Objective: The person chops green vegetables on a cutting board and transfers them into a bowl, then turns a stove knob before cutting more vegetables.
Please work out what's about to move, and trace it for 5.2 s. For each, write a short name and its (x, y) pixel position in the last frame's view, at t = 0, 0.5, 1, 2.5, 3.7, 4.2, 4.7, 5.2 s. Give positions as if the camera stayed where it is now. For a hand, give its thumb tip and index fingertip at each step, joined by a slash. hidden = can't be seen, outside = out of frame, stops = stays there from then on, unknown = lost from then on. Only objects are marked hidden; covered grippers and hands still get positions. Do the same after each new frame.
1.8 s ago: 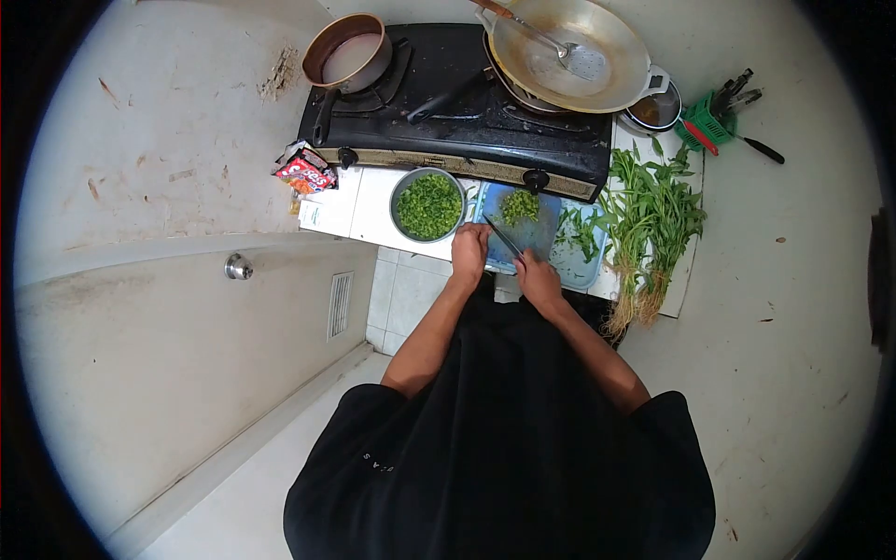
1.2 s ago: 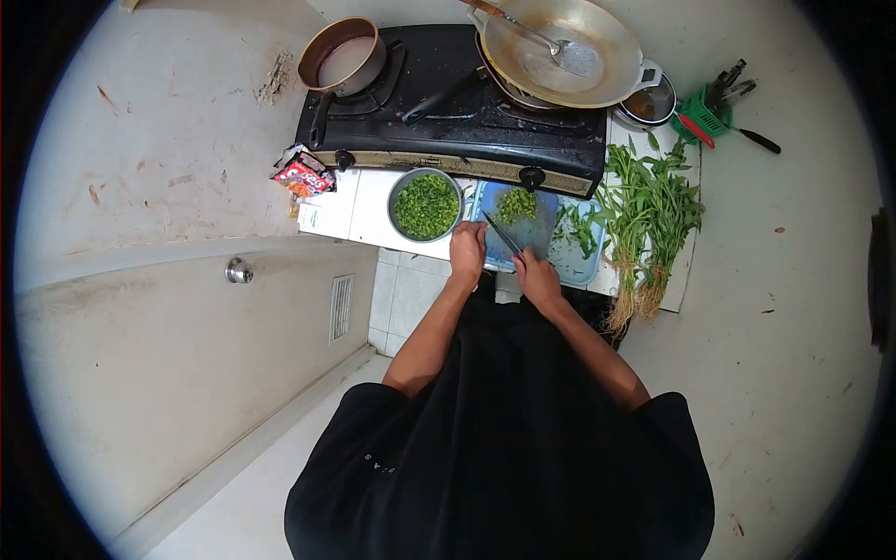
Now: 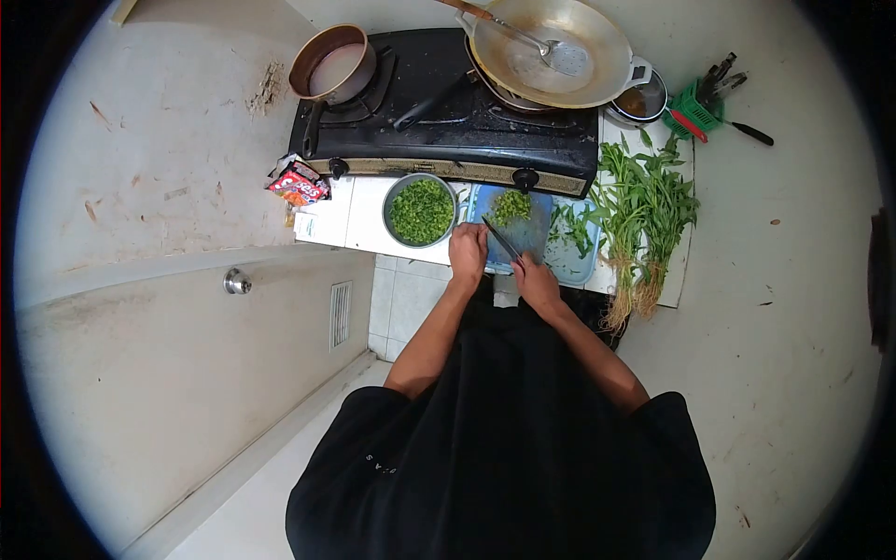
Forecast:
kitchen knife with red handle: (511, 252) (511, 250) (519, 247) (541, 233) (547, 226) (548, 230) (563, 241) (558, 248)
left hand: (484, 226)/(482, 225) (483, 226)/(481, 227) (484, 223)/(486, 219) (508, 218)/(505, 194) (508, 211)/(518, 190) (508, 203)/(512, 187) (506, 209)/(507, 189) (519, 216)/(504, 191)
right hand: (513, 261)/(523, 260) (515, 259)/(525, 258) (523, 259)/(532, 258) (547, 246)/(555, 243) (551, 236)/(559, 232) (550, 238)/(557, 235) (562, 248)/(569, 244) (557, 255)/(564, 256)

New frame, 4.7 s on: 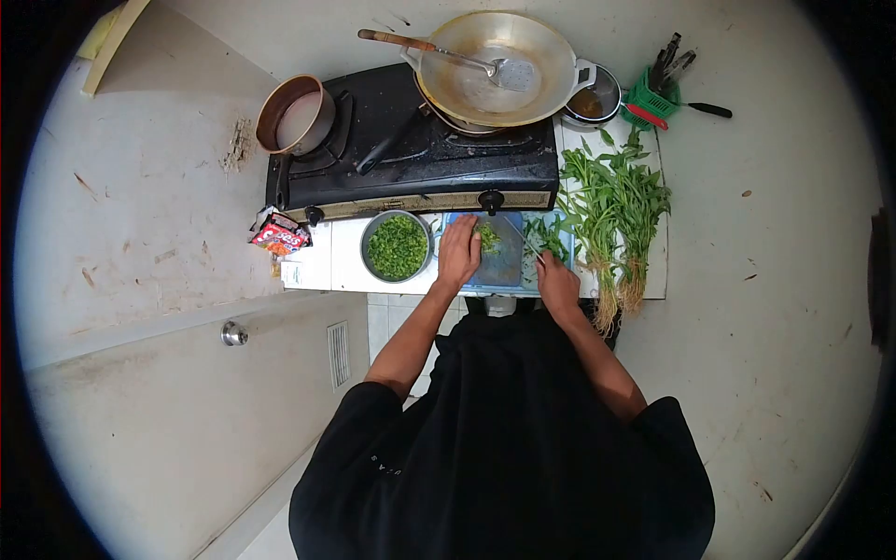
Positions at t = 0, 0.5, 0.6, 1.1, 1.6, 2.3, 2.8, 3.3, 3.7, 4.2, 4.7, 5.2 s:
kitchen knife with red handle: (536, 255) (533, 262) (533, 261) (532, 258) (528, 256) (521, 250) (517, 256) (534, 254) (535, 256) (525, 255) (517, 253) (506, 253)
small pile of chopped green stems: (487, 238) (490, 238) (493, 241) (469, 235) (445, 230) hidden hidden hidden hidden hidden hidden hidden
left hand: (476, 232)/(474, 214) (490, 237)/(472, 215) (502, 239)/(483, 214) (485, 238)/(496, 225) (442, 221)/(443, 209) (391, 236)/(383, 226) (488, 245)/(482, 223) (480, 257)/(489, 241) (471, 250)/(484, 234) (428, 221)/(428, 210) (386, 239)/(386, 231) (422, 239)/(423, 230)

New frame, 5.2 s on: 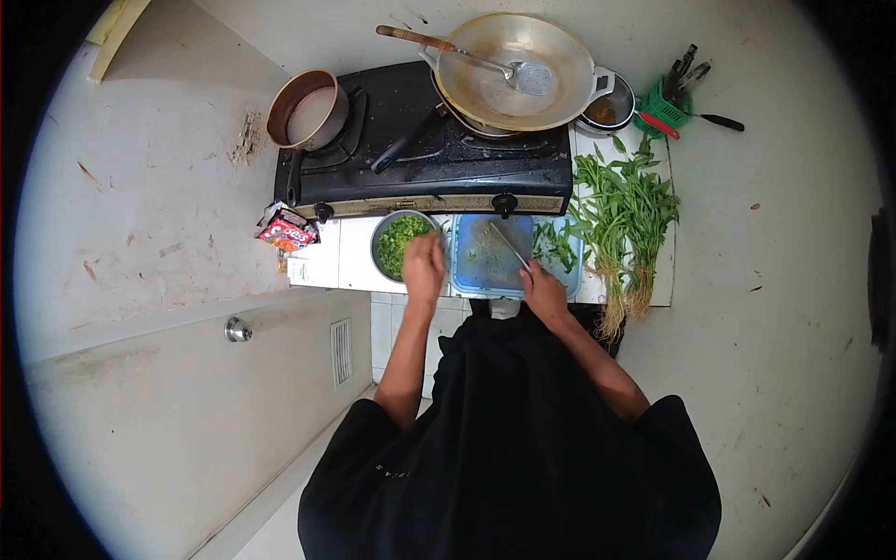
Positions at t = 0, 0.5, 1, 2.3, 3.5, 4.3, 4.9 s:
kitchen knife with red handle: (518, 256) (516, 256) (523, 257) (505, 266) (503, 268) (482, 256) (489, 268)
left hand: (435, 240)/(437, 231) (504, 259)/(490, 233) (505, 259)/(507, 239) (399, 242)/(403, 235) (357, 237)/(355, 232) (320, 213)/(318, 211) (320, 214)/(318, 211)
right hand: (523, 270)/(528, 266) (520, 268)/(526, 263) (527, 269)/(532, 265) (504, 278)/(511, 274) (501, 280)/(508, 272) (481, 268)/(492, 256) (412, 252)/(420, 241)

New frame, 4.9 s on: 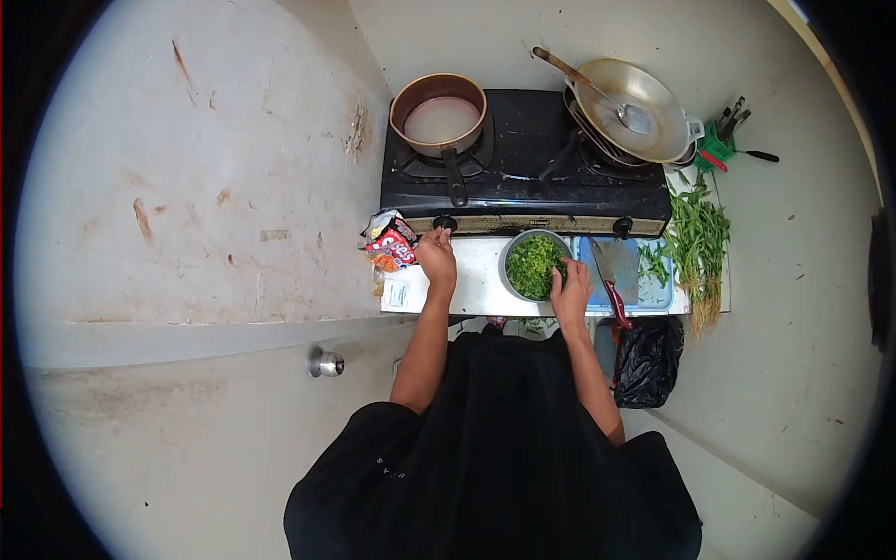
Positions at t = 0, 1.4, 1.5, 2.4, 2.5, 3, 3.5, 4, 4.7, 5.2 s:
kitchen knife with red handle: (609, 284) (609, 284) (609, 284) (609, 284) (609, 284) (609, 284) (608, 279) (600, 282) (625, 300) (668, 300)
left hand: (446, 228)/(440, 225) (445, 222)/(440, 227) (445, 222)/(440, 226) (444, 219)/(441, 224) (445, 219)/(440, 223) (445, 220)/(444, 224) (506, 260)/(506, 253) (596, 292)/(597, 292) (640, 304)/(634, 302) (656, 269)/(658, 264)
right hand: (557, 268)/(563, 257) (565, 305)/(572, 293) (566, 303)/(573, 291) (565, 294)/(570, 283) (565, 291)/(569, 281) (560, 289)/(563, 279) (601, 295)/(611, 285) (614, 304)/(625, 293) (633, 308)/(635, 301) (675, 310)/(676, 310)

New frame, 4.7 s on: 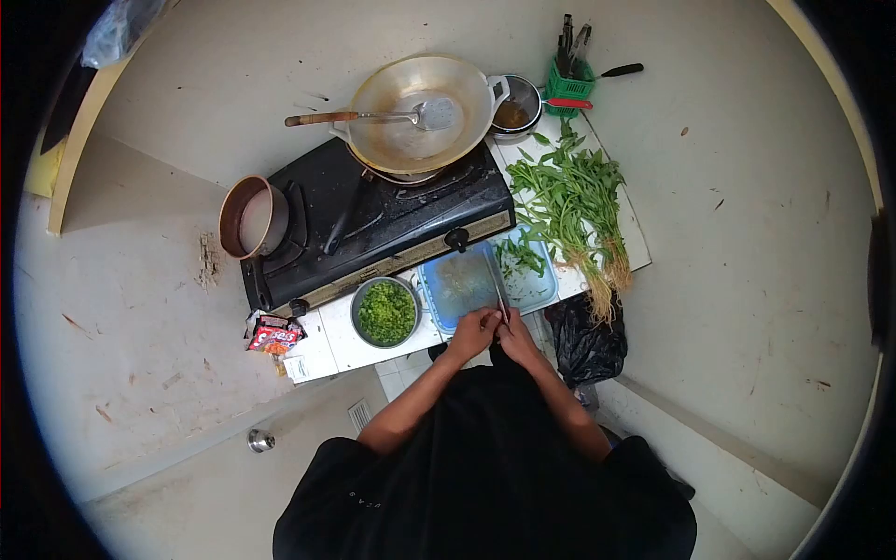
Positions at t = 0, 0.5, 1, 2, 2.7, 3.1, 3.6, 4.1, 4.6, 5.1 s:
kitchen knife with red handle: (501, 304) (555, 287) (559, 288) (563, 293) (557, 288) (561, 286) (568, 282) (577, 283) (577, 285) (569, 285)
small bunch of green leaves: hidden hidden hidden hidden (524, 228) (493, 244) (482, 265) (469, 278) (469, 278) hidden
left hand: (500, 314)/(497, 311) (523, 261)/(526, 253) (514, 261)/(519, 249) (535, 260)/(541, 254) (525, 218)/(530, 220) (501, 246)/(501, 241) (487, 262)/(482, 251) (553, 247)/(547, 246) (541, 236)/(539, 237) (500, 244)/(502, 239)
right hand: (498, 318)/(501, 308) (549, 305)/(555, 301) (553, 302)/(559, 302) (558, 303)/(564, 304) (553, 301)/(558, 303) (556, 299)/(561, 301) (562, 293)/(566, 296) stops

